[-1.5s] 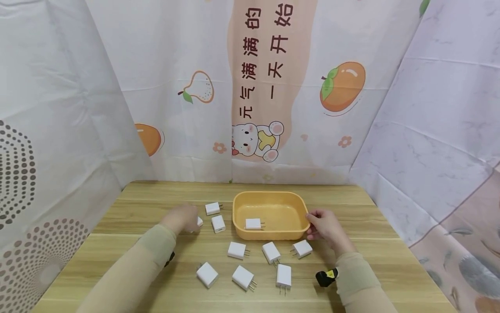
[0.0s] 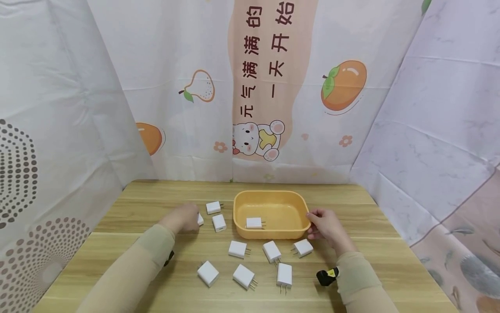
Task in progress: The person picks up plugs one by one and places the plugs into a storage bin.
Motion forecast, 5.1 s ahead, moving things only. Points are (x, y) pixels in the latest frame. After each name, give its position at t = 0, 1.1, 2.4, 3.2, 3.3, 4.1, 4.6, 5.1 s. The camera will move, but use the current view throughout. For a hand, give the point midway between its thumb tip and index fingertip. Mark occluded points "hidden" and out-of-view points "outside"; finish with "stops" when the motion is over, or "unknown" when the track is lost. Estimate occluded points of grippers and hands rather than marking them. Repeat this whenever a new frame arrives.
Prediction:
white plug adapter: (199, 220) (208, 195) (223, 190) (248, 189) (250, 190) (258, 194) (255, 198) (256, 203)
left hand: (197, 227) (214, 197) (228, 191) (253, 192) (254, 193) (262, 196) (258, 202) (257, 208)

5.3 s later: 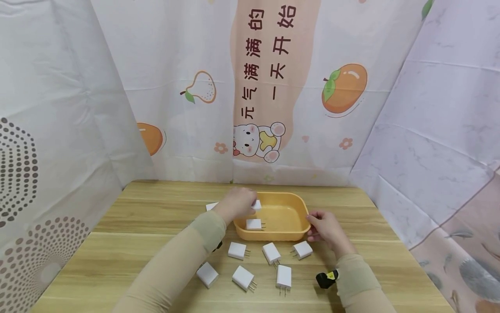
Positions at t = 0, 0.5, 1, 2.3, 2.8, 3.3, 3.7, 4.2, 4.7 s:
white plug adapter: (256, 205) (252, 213) (250, 214) stops
left hand: (257, 210) (257, 213) (258, 211) (238, 200) (225, 200) (224, 200) (221, 196) (221, 192) (222, 198)

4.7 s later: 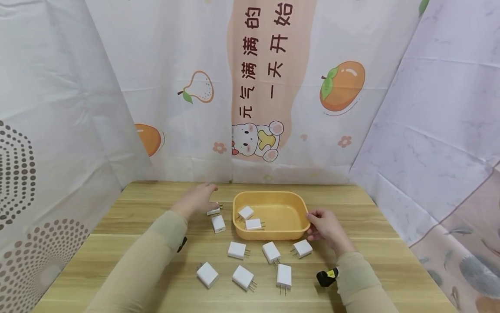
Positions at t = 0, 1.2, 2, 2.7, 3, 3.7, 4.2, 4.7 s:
white plug adapter: (212, 210) (214, 207) (215, 206) (215, 206) (215, 206) (216, 200) (217, 189) (215, 185)
left hand: (221, 198) (217, 205) (218, 213) (217, 213) (216, 212) (221, 205) (223, 192) (222, 188)

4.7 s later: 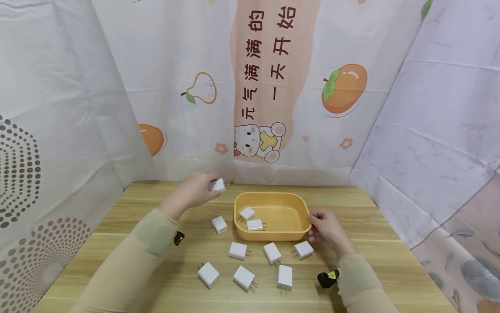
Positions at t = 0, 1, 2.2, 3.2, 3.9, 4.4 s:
white plug adapter: (218, 185) (227, 188) (252, 194) (251, 203) (251, 214) (257, 216)
left hand: (225, 188) (233, 192) (259, 197) (256, 206) stops

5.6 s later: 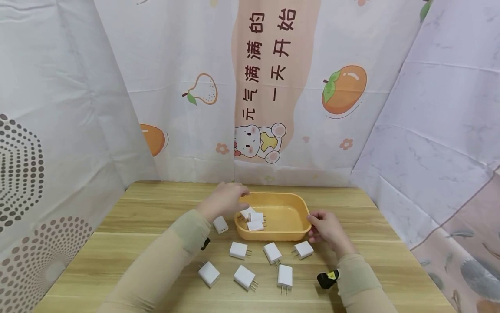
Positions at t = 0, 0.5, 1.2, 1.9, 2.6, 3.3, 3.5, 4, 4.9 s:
left hand: (254, 202) (249, 200) (229, 199) (221, 198) (223, 216) (227, 223) (227, 224) (222, 231) (224, 233)

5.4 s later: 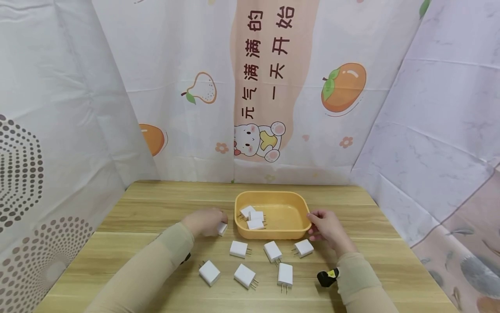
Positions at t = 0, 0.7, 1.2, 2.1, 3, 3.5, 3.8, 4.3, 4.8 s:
white plug adapter: (222, 228) (220, 220) (219, 208) (220, 205) (242, 204) (258, 202) (261, 201) (258, 203) (252, 204)
left hand: (224, 231) (224, 222) (224, 212) (226, 207) (249, 208) (265, 205) (268, 204) (264, 206) (255, 207)

